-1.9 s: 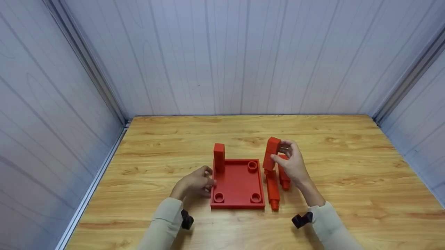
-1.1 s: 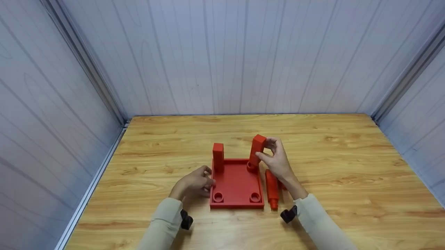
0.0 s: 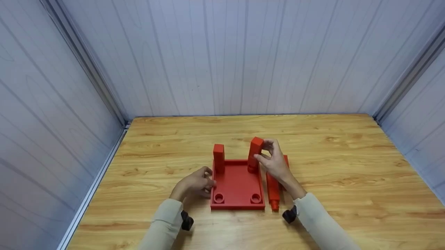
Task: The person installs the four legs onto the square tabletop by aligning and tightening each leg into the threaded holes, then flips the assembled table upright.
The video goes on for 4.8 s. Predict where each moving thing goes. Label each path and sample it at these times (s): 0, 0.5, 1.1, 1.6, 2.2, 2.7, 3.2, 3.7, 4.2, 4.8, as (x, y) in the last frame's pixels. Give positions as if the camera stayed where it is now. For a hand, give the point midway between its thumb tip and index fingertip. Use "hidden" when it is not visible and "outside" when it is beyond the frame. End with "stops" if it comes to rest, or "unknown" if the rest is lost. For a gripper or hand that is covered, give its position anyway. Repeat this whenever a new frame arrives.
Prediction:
right hand: (256, 147) (254, 150) (250, 153) (252, 155) (251, 150) (251, 151) stops

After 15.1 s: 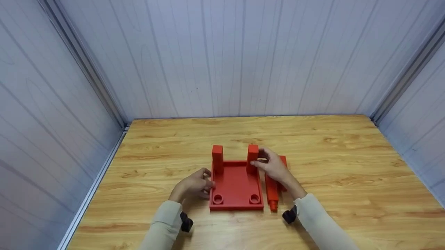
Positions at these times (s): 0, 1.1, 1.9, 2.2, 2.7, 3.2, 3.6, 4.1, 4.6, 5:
right hand: (250, 156) (248, 155) (249, 155) (250, 155) (259, 151) (268, 150) (276, 150) (281, 154) (280, 160) (279, 161)

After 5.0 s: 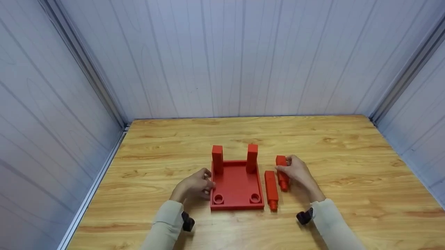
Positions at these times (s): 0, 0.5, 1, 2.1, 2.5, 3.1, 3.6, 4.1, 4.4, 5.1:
red square table leg: (282, 173) (284, 172) (283, 171) (281, 159) (277, 159) (264, 163) (250, 168) (240, 172) (238, 175) (227, 184)
right hand: (279, 161) (282, 161) (284, 158) (282, 149) (279, 149) (265, 154) (252, 160) (242, 165) (239, 168) (228, 177)

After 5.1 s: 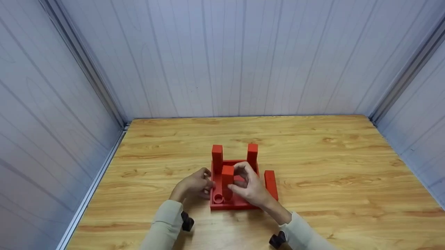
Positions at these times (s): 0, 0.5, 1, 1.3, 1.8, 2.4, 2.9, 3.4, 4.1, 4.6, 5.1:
red square table leg: (227, 183) (221, 185) (218, 186) stops
right hand: (228, 177) (222, 179) (220, 180) (219, 181) (218, 183) (213, 184) (213, 185) (212, 184) (215, 183) (216, 182) (216, 179)

